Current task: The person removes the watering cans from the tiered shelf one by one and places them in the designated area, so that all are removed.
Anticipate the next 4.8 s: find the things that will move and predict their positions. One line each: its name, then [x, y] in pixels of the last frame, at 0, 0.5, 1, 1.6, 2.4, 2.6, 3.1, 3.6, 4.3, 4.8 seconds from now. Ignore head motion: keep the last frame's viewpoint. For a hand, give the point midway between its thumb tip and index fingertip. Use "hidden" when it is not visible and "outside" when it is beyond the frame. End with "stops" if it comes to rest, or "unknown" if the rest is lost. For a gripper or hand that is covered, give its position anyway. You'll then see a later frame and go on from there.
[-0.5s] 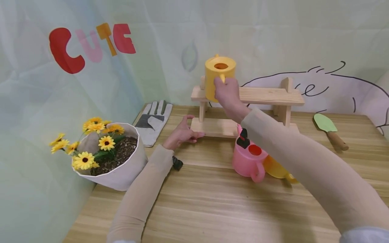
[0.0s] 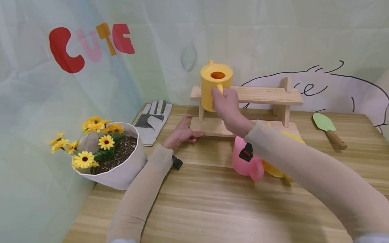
small yellow watering can: [216, 86] [215, 97] [215, 110] [215, 128] [215, 146] stops
right hand: [207, 98] [208, 113] [210, 126] [210, 145] [209, 162] [209, 163] [206, 166] [204, 166] [207, 170] [214, 170]

